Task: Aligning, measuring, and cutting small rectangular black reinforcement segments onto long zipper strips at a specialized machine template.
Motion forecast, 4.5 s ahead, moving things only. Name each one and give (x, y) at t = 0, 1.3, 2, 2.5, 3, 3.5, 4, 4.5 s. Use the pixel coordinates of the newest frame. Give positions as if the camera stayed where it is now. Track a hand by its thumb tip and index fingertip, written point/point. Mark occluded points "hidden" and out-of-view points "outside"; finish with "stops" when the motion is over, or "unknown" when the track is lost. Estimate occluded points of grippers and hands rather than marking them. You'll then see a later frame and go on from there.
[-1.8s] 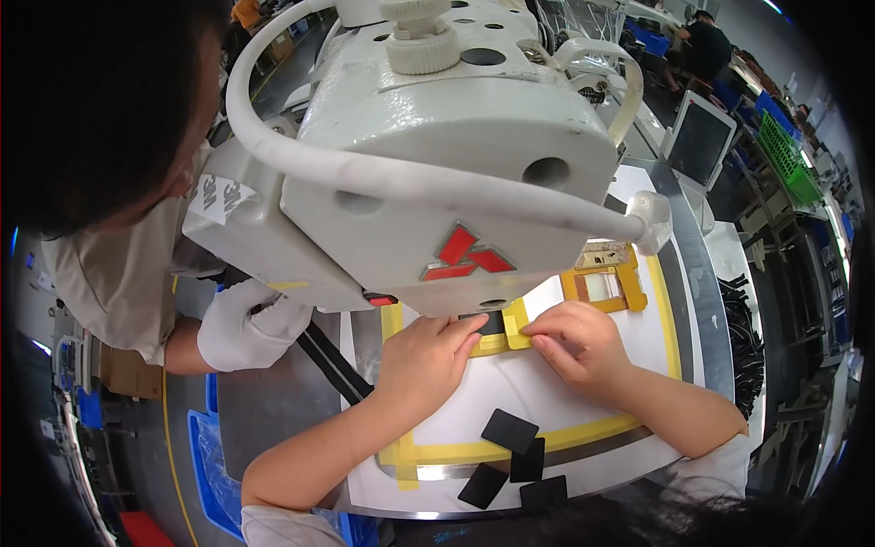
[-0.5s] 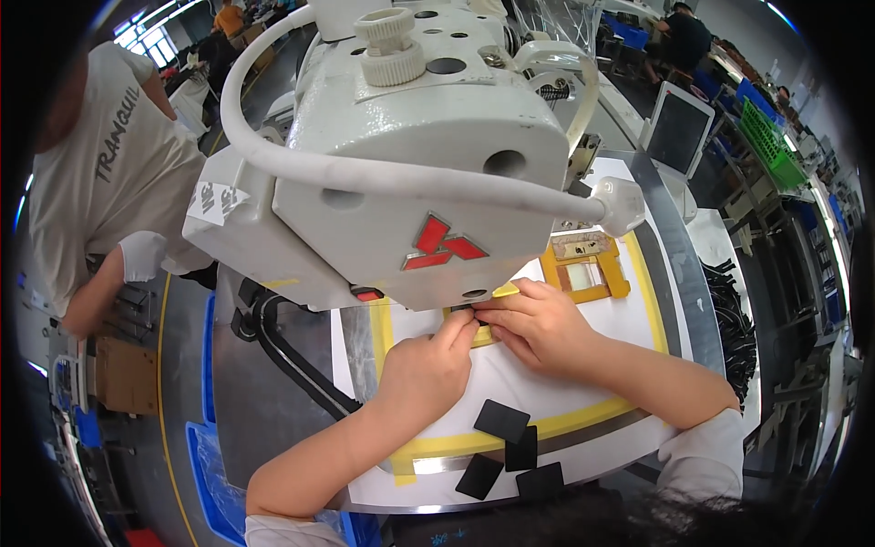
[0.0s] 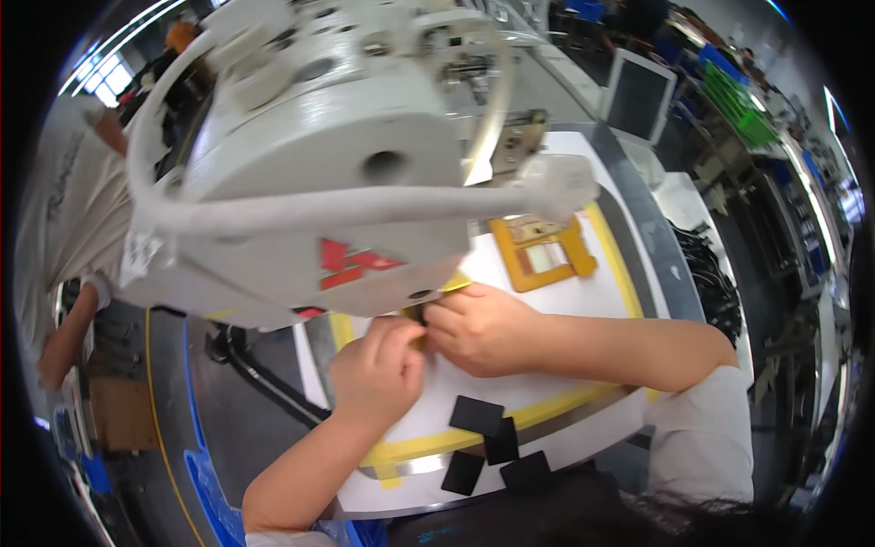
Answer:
long black zipper strip: hidden (743, 318) (604, 361) (546, 375) (538, 336) (545, 291) (567, 289) (557, 288)
left hand: (403, 347)/(414, 330) (372, 344)/(378, 329) (491, 404)/(515, 375) (502, 427)/(519, 407) (457, 378)/(470, 340) (444, 366)/(436, 321) (446, 366)/(438, 320) (418, 373)/(410, 327)
right hand: (446, 347)/(443, 333) (759, 309)/(756, 316) (664, 347)/(680, 329) (525, 391)/(506, 365) (530, 337)/(530, 332) (476, 295)/(474, 276) (479, 303)/(475, 287) (469, 346)/(452, 315)

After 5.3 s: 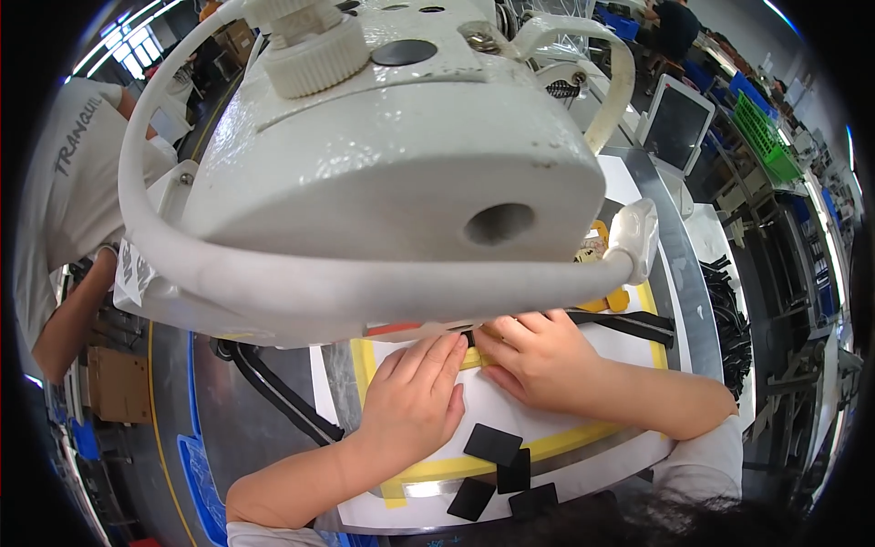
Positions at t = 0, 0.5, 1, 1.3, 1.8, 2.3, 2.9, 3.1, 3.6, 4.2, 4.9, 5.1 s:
black zipper strip with end patch: (267, 383) (267, 383) (267, 383) (267, 383) (267, 383) (267, 383) (256, 399) (256, 414) stops
left hand: (455, 388)/(460, 345) (453, 389)/(460, 340) (457, 390)/(469, 335) (459, 388)/(467, 336) (452, 393)/(462, 344) (420, 362)/(420, 352) (449, 377)/(445, 363) (457, 384)/(457, 376) (441, 389)/(448, 377) (439, 377)/(456, 342) stops

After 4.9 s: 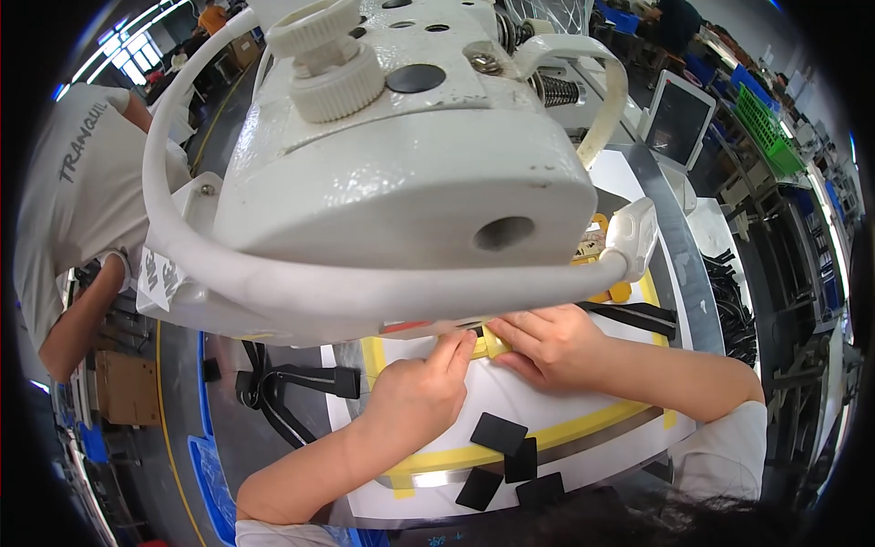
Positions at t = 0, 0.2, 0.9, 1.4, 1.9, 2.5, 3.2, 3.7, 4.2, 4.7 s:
long black zipper strip: (602, 309) (600, 308) (622, 300) (615, 292) (613, 307) (556, 424) (522, 419) (528, 383) (524, 426) (533, 420)
black rectangular reinforcement patch: (477, 331) (474, 332) hidden hidden (467, 318) (491, 427) (452, 420) (470, 401) (461, 391) (468, 381)
left hand: (448, 376)/(464, 338) (446, 377)/(462, 340) (435, 367)/(440, 327) (440, 358)/(447, 329) (444, 366)/(453, 341) (480, 426)/(490, 377) (461, 417)/(465, 400) (463, 410)/(469, 389) (442, 384)/(446, 360) (441, 390)/(452, 350)
right hand: (503, 360)/(493, 320) (500, 361)/(491, 320) (486, 339)/(479, 300) (501, 331)/(492, 289) (510, 308)/(512, 290) (519, 460)/(531, 447) (481, 432)/(465, 418) (482, 408)/(487, 394) (485, 387)/(489, 383) (495, 364)/(495, 364)

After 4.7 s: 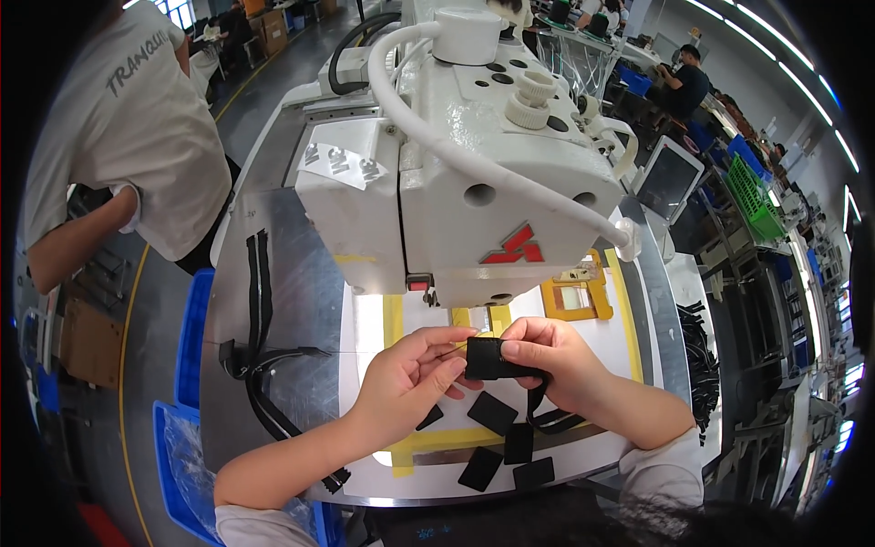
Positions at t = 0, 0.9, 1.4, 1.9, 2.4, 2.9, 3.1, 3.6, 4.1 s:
long black zipper strip: (536, 397) (531, 364) (502, 374) (551, 352) (553, 346) (548, 346) (553, 349) (514, 383) (509, 391)
black rectangular reinforcement patch: (483, 358) (472, 361) (456, 365) (449, 367) (449, 375) (454, 373) (453, 373) (466, 347) (467, 353)
left hand: (460, 362)/(471, 331) (454, 379)/(453, 340) (449, 379)/(442, 342) (443, 379)/(435, 354) (437, 384)/(439, 371) (447, 386)/(445, 372) (451, 385)/(445, 375) (443, 374)/(430, 359) (457, 375)/(451, 369)
right hand: (508, 345)/(506, 348) (498, 382)/(493, 375) (480, 365)/(475, 359) (478, 373)/(475, 363) (471, 381)/(474, 367) (476, 378)/(476, 368) (471, 377)/(473, 372) (486, 351)/(477, 357) (487, 359)/(480, 366)

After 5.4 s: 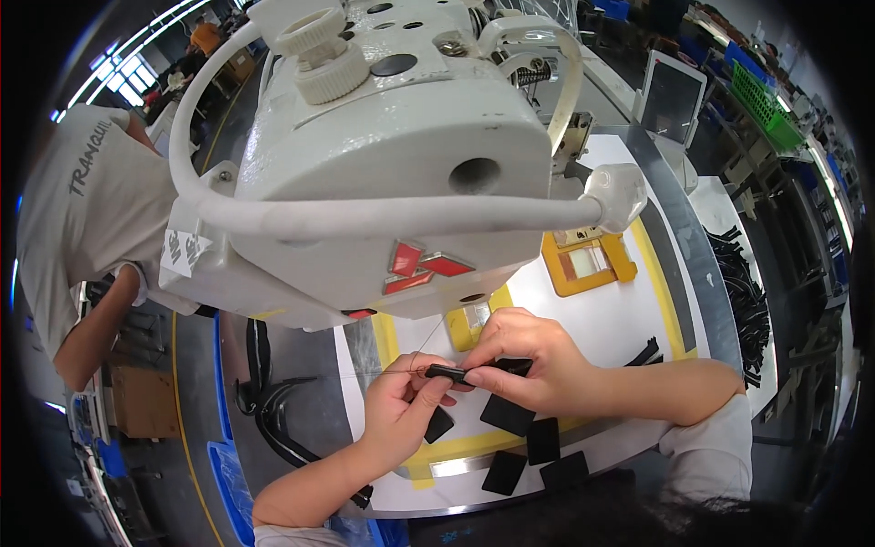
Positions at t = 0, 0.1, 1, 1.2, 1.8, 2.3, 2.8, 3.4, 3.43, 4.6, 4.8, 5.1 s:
long black zipper strip: (517, 366) (518, 366) (513, 384) (514, 383) (534, 369) (525, 371) (523, 372) (523, 373) (523, 372) (535, 362) (541, 354) (547, 358)
black rectangular reinforcement patch: (443, 372) (443, 372) (450, 379) (451, 380) (465, 370) (455, 362) (452, 362) (455, 364) (455, 363) (471, 360) (470, 358) (457, 367)
left hand: (445, 379)/(448, 365) (444, 377)/(446, 363) (437, 374)/(469, 379) (437, 374)/(472, 380) (453, 369)/(482, 380) (437, 353)/(473, 374) (434, 351)/(463, 378) (437, 352)/(461, 384) (438, 353)/(465, 384) (470, 375)/(478, 329) (467, 376)/(475, 328) (446, 381)/(456, 336)
right hand: (473, 383)/(471, 372) (473, 383)/(470, 372) (471, 367)/(469, 374) (473, 363)/(470, 372) (478, 340)/(468, 344) (472, 336)/(461, 338) (469, 335)/(458, 336) (472, 335)/(463, 333) (472, 334)/(463, 332) (508, 346)/(496, 321) (541, 367)/(528, 332) (579, 359)/(570, 344)

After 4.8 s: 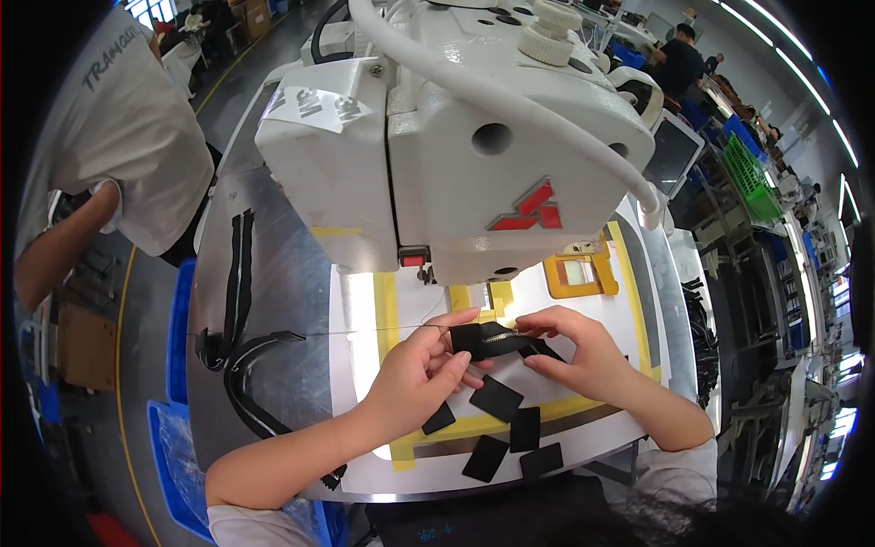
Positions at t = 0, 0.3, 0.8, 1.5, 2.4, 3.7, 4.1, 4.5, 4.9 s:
long black zipper strip: (533, 346) (536, 352) (391, 443) (317, 427) (328, 439) (340, 457) (352, 454) (358, 460) hidden
black rectangular reinforcement patch: (466, 341) (451, 348) (367, 363) (354, 338) (381, 356) (392, 371) (395, 371) (402, 373) hidden
black rectangular reinforcement patch: (496, 398) (496, 398) (496, 398) (500, 393) (519, 386) (520, 396) (515, 393) stops
left hand: (462, 357)/(474, 314) (441, 360)/(452, 319) (368, 374)/(389, 350) (354, 388)/(339, 362) (373, 370)/(372, 344) (380, 381)/(378, 351) (370, 381)/(376, 353) (379, 397)/(379, 357) (393, 331)/(400, 304)
right hand: (529, 360)/(521, 325) (562, 358)/(556, 343) (440, 485)/(439, 472) (503, 412)/(478, 391) (519, 381)/(502, 368) (519, 387)/(509, 377) (516, 385)/(505, 374) (515, 386)/(504, 373) (552, 373)/(547, 358)

